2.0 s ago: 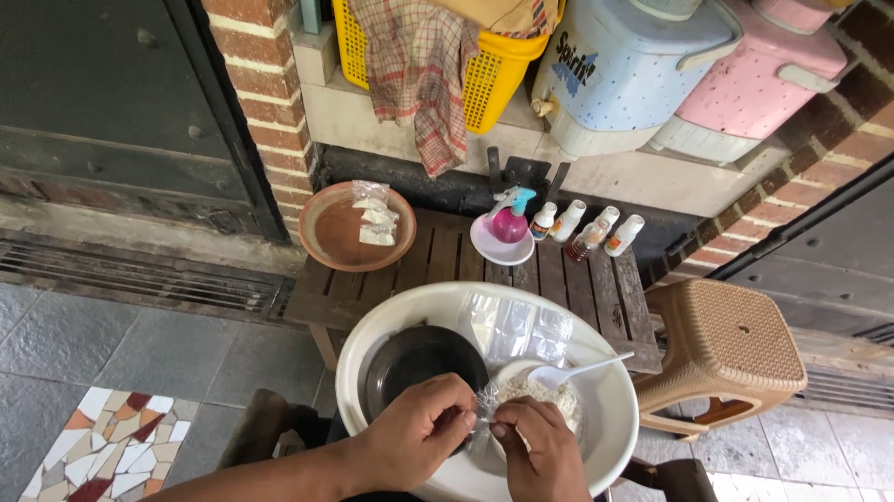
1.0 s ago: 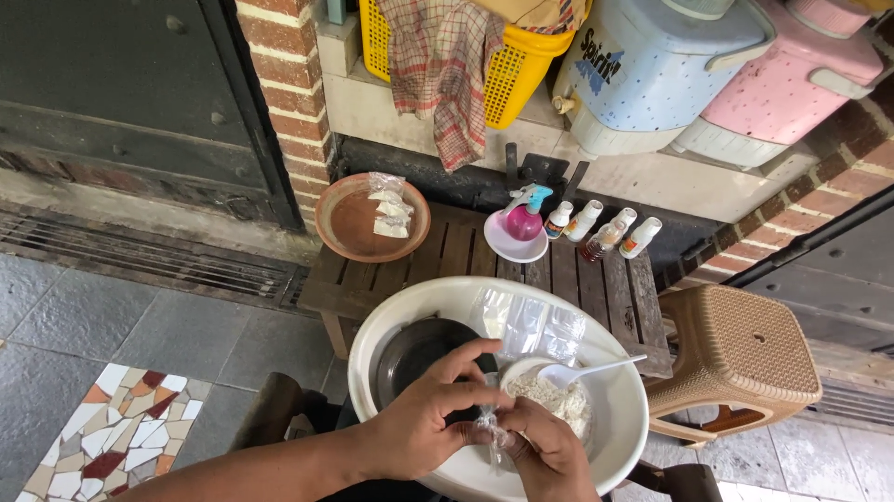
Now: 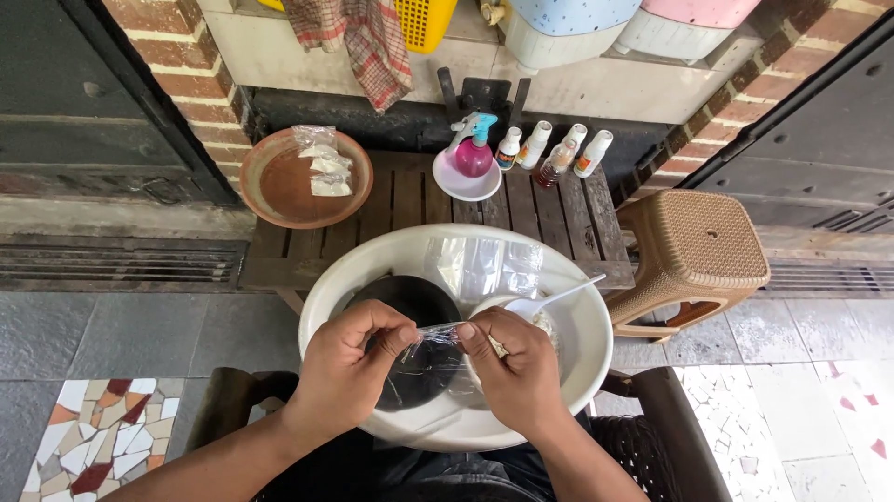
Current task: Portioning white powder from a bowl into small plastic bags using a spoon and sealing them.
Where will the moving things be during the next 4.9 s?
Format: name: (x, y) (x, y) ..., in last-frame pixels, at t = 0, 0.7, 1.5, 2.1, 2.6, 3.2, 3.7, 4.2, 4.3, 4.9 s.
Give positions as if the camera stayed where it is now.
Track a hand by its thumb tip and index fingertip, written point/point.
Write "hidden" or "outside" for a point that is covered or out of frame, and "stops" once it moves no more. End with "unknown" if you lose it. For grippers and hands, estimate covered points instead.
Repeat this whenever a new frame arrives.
small clear plastic bag: (434, 351) (445, 350) (428, 352) (442, 353) (446, 359) (434, 354) (445, 361) (433, 371) (429, 374) (434, 368)
left hand: (413, 330)/(413, 339) (435, 358)/(431, 346) (442, 369)/(437, 362) (438, 359)/(441, 354) (436, 357)/(424, 362) (444, 364)/(431, 364) (438, 370)/(438, 371) (443, 371)/(414, 374) (450, 376)/(412, 376) (446, 363)/(437, 363)
right hand: (464, 326)/(465, 352) (468, 311)/(465, 320) (436, 342)/(434, 347) (452, 353)/(465, 366) (443, 365)/(467, 371) (456, 350)/(462, 360) (449, 361)/(446, 346) (439, 374)/(438, 363) (439, 369)/(431, 368) (446, 355)/(447, 348)

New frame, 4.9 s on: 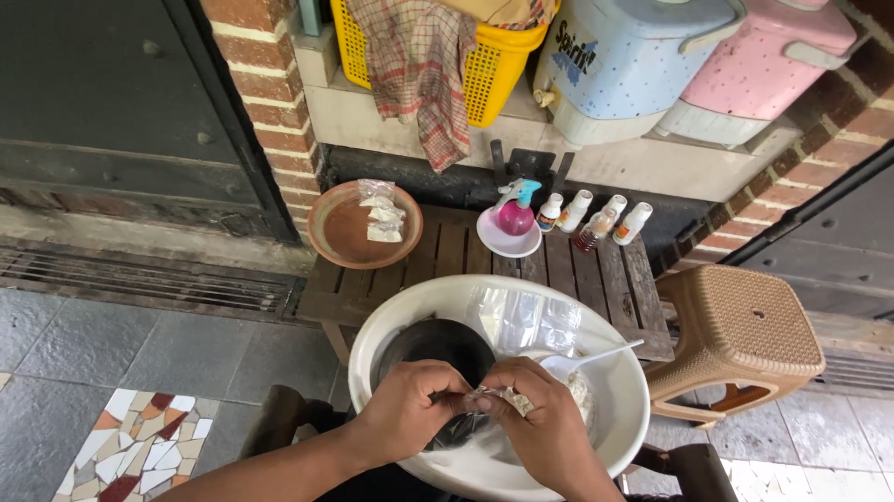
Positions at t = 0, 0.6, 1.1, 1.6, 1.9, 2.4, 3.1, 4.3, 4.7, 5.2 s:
small clear plastic bag: (472, 410) (480, 403) (477, 399) (486, 380) (489, 368) (484, 372) (472, 379) (489, 392) (488, 385) (486, 396)
left hand: (484, 406)/(475, 405) (477, 395)/(471, 401) (474, 389)/(478, 391) (471, 382)/(457, 388) (483, 396)/(467, 414) (462, 372)/(457, 400) (470, 384)/(449, 418) (472, 409)/(466, 411) stops
right hand: (484, 398)/(485, 392) (492, 393)/(494, 390) (491, 393)/(491, 389) (506, 389)/(507, 383) (485, 403)/(482, 400) (489, 397)/(485, 392) (471, 415)/(474, 405) (487, 415)/(484, 420) (490, 413)/(484, 415) (498, 411)/(488, 414)

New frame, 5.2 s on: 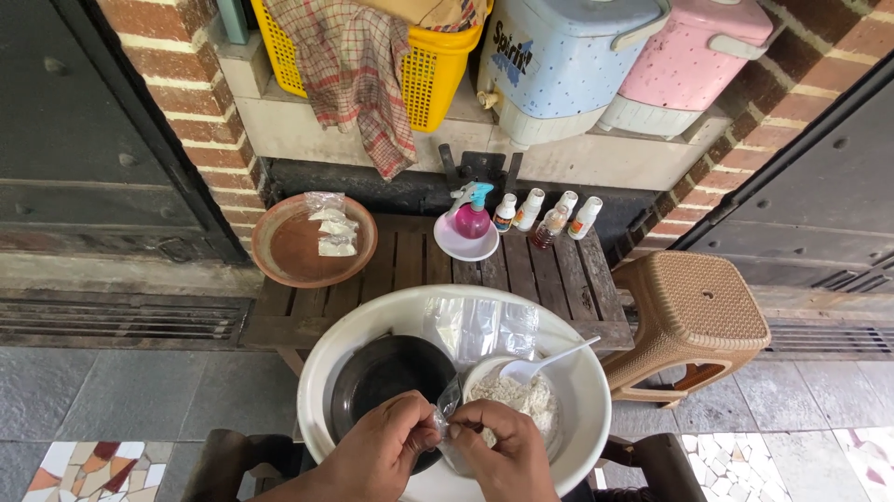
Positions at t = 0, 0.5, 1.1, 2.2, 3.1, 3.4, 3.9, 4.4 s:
small clear plastic bag: (446, 416) (446, 418) (449, 413) (441, 414) (433, 402) (446, 406) (424, 398) (420, 404)
left hand: (432, 434)/(428, 433) (436, 429)/(426, 439) (427, 423)/(417, 437) (422, 428)/(416, 421) (440, 437)/(424, 449) (433, 428)/(418, 430) (382, 409)/(393, 384) (388, 431)/(408, 425)
right hand: (458, 430)/(448, 435) (460, 429)/(454, 438) (475, 413)/(469, 419) (465, 413)/(460, 405) (460, 426)/(466, 437) (444, 428)/(458, 438) (437, 434)/(437, 445) (446, 446)/(445, 461)

